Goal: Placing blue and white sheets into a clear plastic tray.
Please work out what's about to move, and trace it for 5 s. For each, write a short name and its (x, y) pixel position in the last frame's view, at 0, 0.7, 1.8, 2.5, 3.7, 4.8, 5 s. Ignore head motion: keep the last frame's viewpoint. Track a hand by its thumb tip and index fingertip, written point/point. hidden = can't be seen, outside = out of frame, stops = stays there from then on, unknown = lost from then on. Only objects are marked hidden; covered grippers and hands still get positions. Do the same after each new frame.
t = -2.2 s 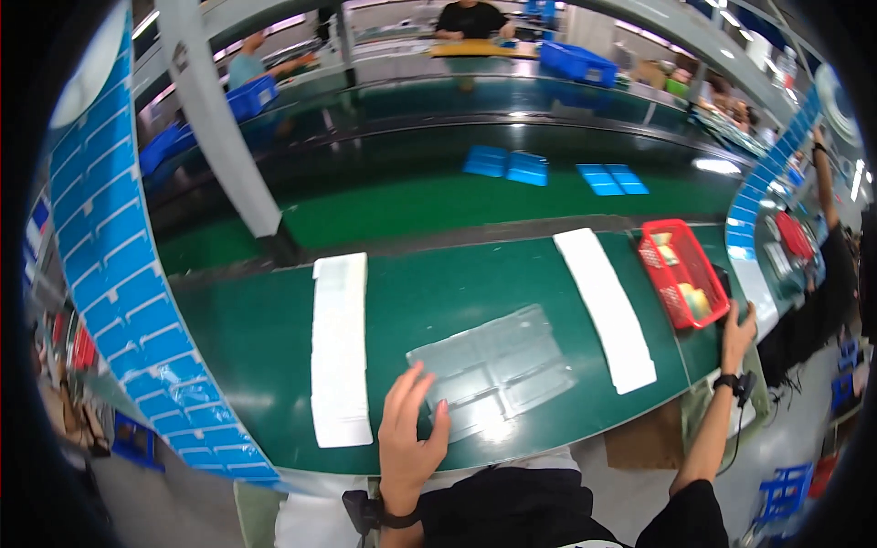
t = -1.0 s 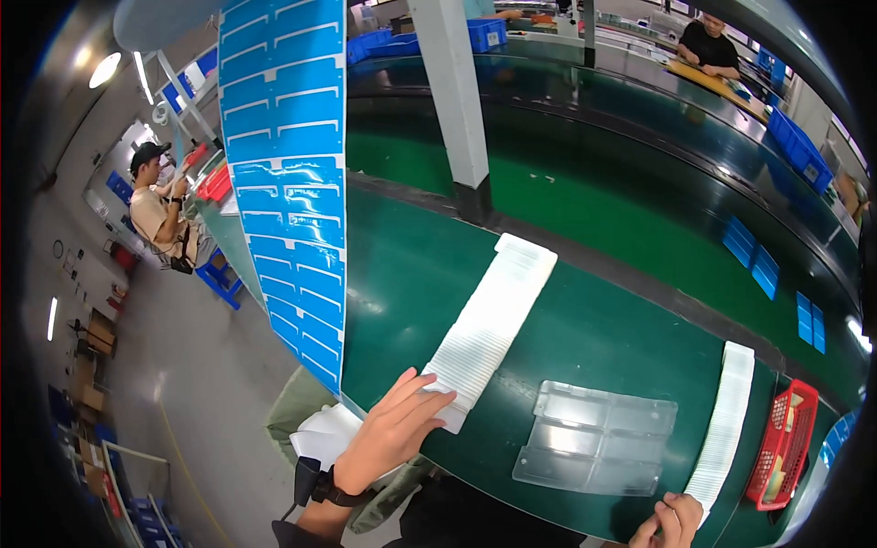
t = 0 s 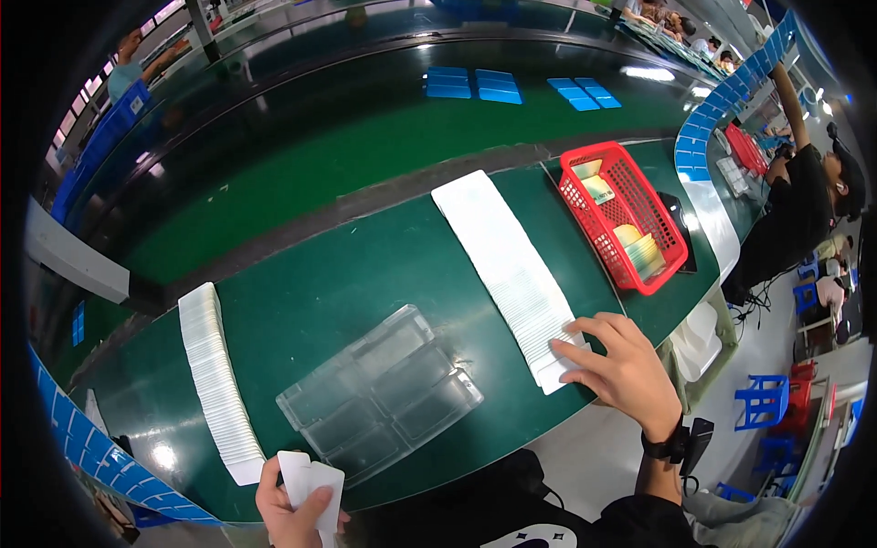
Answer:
long backing strip of blue films: (93, 452) (93, 452) (93, 452) (93, 452) (93, 452) (129, 433) (121, 425)
small bunch of white sheets: (312, 490) (317, 469) (347, 442) (348, 426) (341, 422) stops
small bunch of white sheets: (562, 373) (568, 374) (423, 410) (410, 385) (399, 377) stops
left hand: (324, 487)/(301, 456) (323, 470)/(281, 441) (334, 435)/(320, 434) (335, 416)/(328, 405) (221, 505)/(191, 505) (300, 521)/(275, 510) (300, 524)/(281, 512)
right hand: (570, 379)/(563, 345) (577, 379)/(580, 358) (429, 409)/(422, 387) (413, 366)/(408, 353) (426, 479)/(408, 415) (305, 511)/(305, 503) (295, 506)/(296, 500)

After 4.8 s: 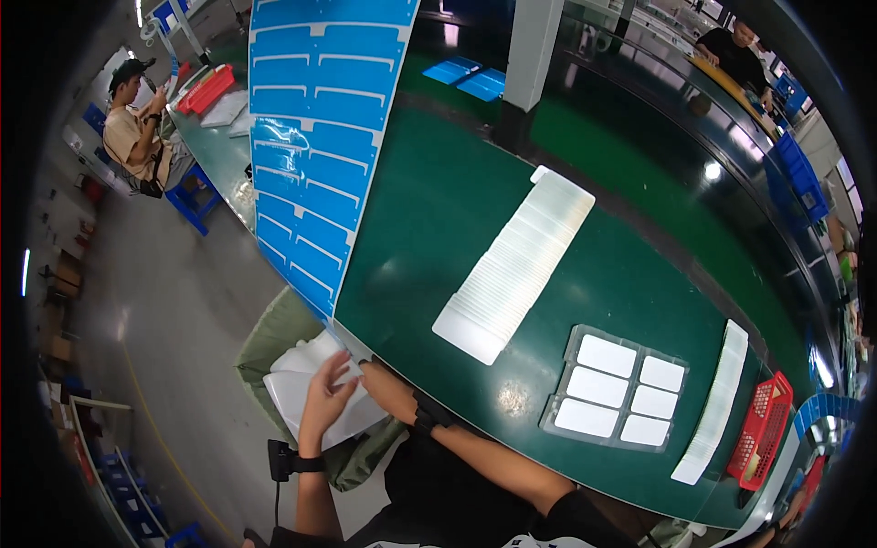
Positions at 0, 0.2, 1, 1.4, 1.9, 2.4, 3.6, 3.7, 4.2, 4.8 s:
long backing strip of blue films: (315, 158) (323, 145) (324, 102) (344, 109) (330, 61) (384, 80) stops
blue six-panel film sheet: hidden (313, 280) (338, 356) (185, 352) (203, 350) (569, 404) (575, 390) stops
left hand: (355, 381)/(344, 350) (357, 385)/(353, 360) (332, 404)/(327, 388) (139, 356)/(138, 357) (140, 374)/(120, 367) (575, 523)/(607, 477) (541, 414)/(569, 359) (538, 413)/(565, 361) (533, 412)/(562, 364) (544, 409)/(571, 367)
right hand: (362, 377)/(369, 372) (362, 367)/(367, 363) (359, 409)/(343, 391) (386, 386)/(384, 366) (364, 478)/(365, 449) (673, 414)/(641, 389) (724, 405)/(736, 381) (684, 437)/(692, 418) (661, 448)/(666, 436) (679, 396)/(683, 383)

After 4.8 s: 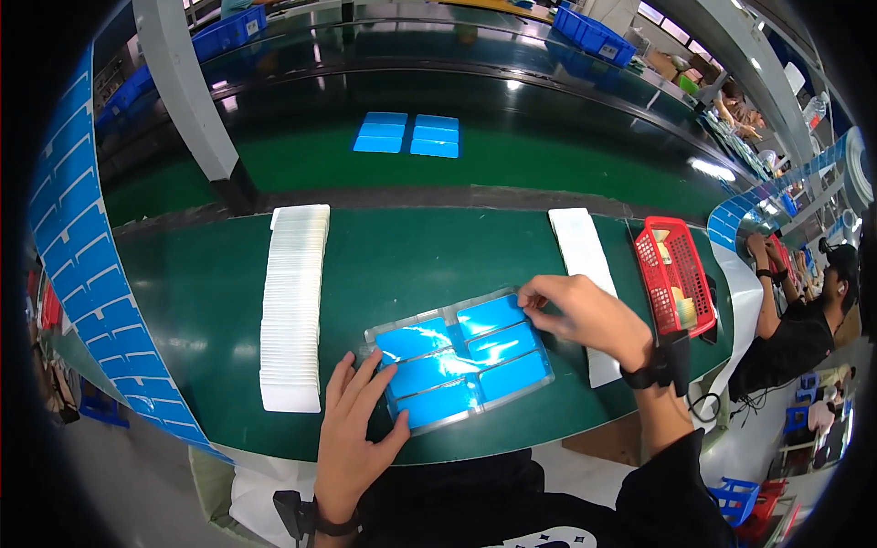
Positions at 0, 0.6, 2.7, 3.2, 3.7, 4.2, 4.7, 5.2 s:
blue six-panel film sheet: (459, 359) (466, 359) (554, 162) stops
small bunch of white sheets: hidden hidden (310, 417) (307, 433) (344, 476) (431, 423) (443, 414) (439, 389)
small bunch of white sheets: hidden hidden (622, 372) (622, 372) (621, 374) (569, 395) (518, 385) (511, 363)
left hand: (401, 417)/(391, 370) (449, 396)/(445, 367) (308, 426)/(309, 402) (304, 443)/(297, 423) (345, 449)/(333, 433) (426, 430)/(423, 417) (423, 426)/(432, 412) (423, 381)/(421, 368)
right hand: (534, 320)/(529, 305) (492, 374)/(473, 351) (585, 417)/(592, 405) (622, 383)/(628, 366) (620, 382)/(626, 361) (578, 403)/(578, 385) (527, 378)/(528, 365) (516, 353)/(514, 334)

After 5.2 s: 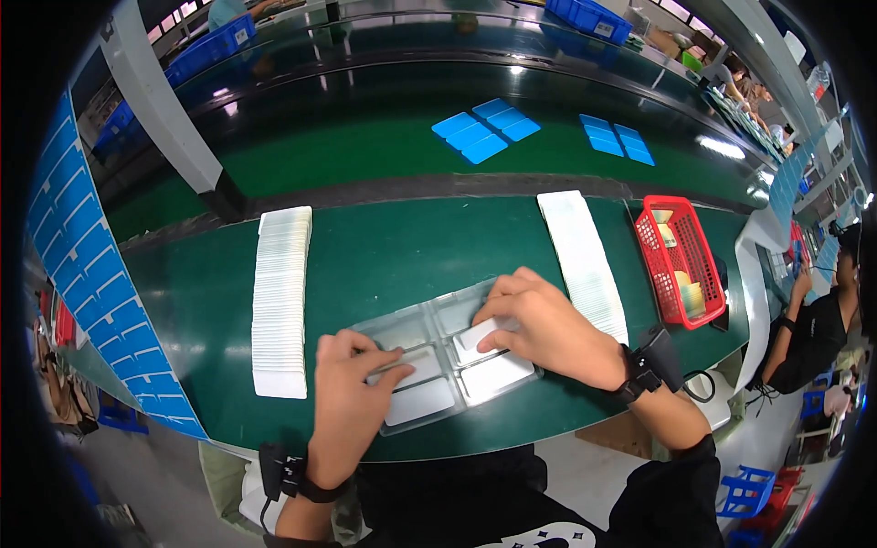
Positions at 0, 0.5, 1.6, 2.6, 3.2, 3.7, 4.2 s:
long backing strip of blue films: (89, 274) (89, 274) (89, 274) (89, 309) (96, 308) (109, 301) (93, 290)
small bunch of white sheets: (411, 377) (398, 366) (378, 362) stops
small bunch of white sheets: (485, 351) (478, 338) (467, 335) stops
blue six-panel film sheet: hidden hidden hidden (197, 439) (197, 439) (219, 436) hidden
left hand: (395, 369)/(392, 356) (376, 344)/(373, 320) (202, 443)/(190, 419) (272, 469)/(245, 424) (196, 467)/(185, 448) (230, 469)/(224, 463) unknown
right hand: (488, 340)/(486, 320) (483, 307)/(471, 291) (397, 499)/(386, 482) (279, 479)/(272, 460) (283, 479)/(272, 457) (282, 486)/(264, 459) (307, 518)/(317, 497)

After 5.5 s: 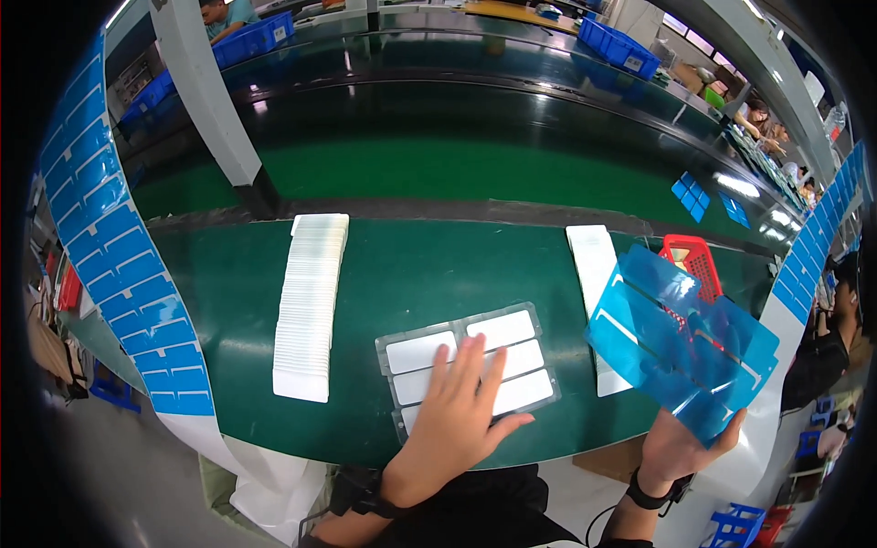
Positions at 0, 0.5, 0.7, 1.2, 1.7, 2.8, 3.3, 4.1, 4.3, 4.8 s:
blue six-panel film sheet: (681, 342) (646, 340) (660, 343) (647, 344) (474, 380) (486, 365) (474, 370) (476, 367) (484, 365) (480, 355)
left hand: (526, 419)/(493, 355) (471, 420)/(441, 365) (493, 454)/(477, 396) (502, 448)/(503, 406) (347, 432)/(339, 394) (406, 428)/(389, 365) (400, 425)/(386, 371) (401, 423)/(389, 375) (403, 421)/(388, 372) (406, 420)/(396, 369)
right hand: (737, 425)/(736, 368) (720, 432)/(705, 357) (716, 434)/(702, 358) (709, 442)/(674, 365) (543, 369)/(487, 344) (563, 342)/(520, 323) (564, 386)/(563, 370) (543, 332)/(541, 321) (535, 332)/(533, 319) (542, 328)/(541, 314)

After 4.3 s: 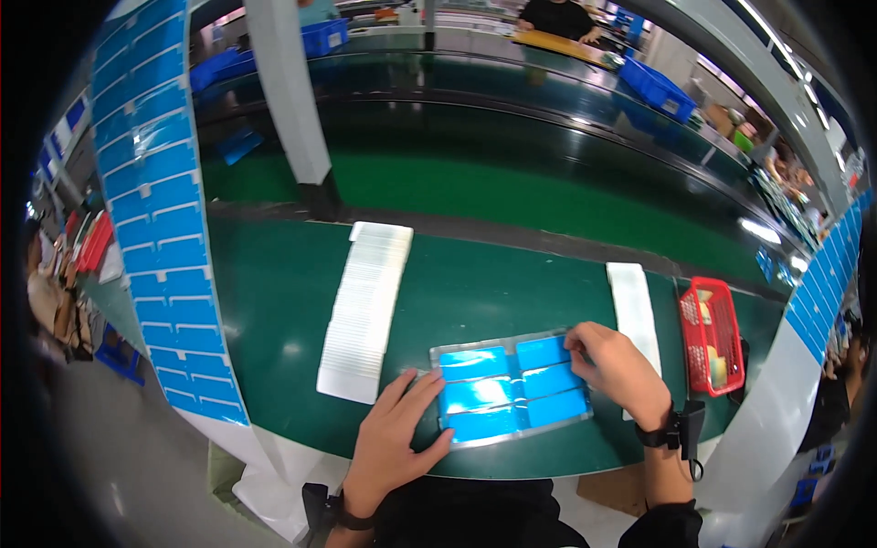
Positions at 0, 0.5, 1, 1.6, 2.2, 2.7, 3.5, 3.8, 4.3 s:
blue six-panel film sheet: (513, 388) (507, 376) (489, 382) (506, 378) (523, 368) (529, 156) (575, 178) stops
small bunch of white sheets: hidden hidden hidden hidden hidden hidden (352, 392) (346, 396) (332, 422)
left hand: (445, 432)/(439, 383) (448, 431)/(448, 382) (464, 422)/(465, 394) (477, 429)/(476, 388) (476, 431)/(450, 366) (433, 414)/(421, 380) (345, 404)/(356, 383) (342, 411)/(348, 393) (345, 424)/(336, 407)
right hand: (576, 358)/(575, 347) (582, 355)/(582, 342) (577, 397)/(568, 378) (587, 364)/(595, 358) (578, 376)/(605, 382) (596, 140)/(627, 164) (621, 453)/(626, 447) (644, 433)/(650, 429) (640, 417)/(644, 392)

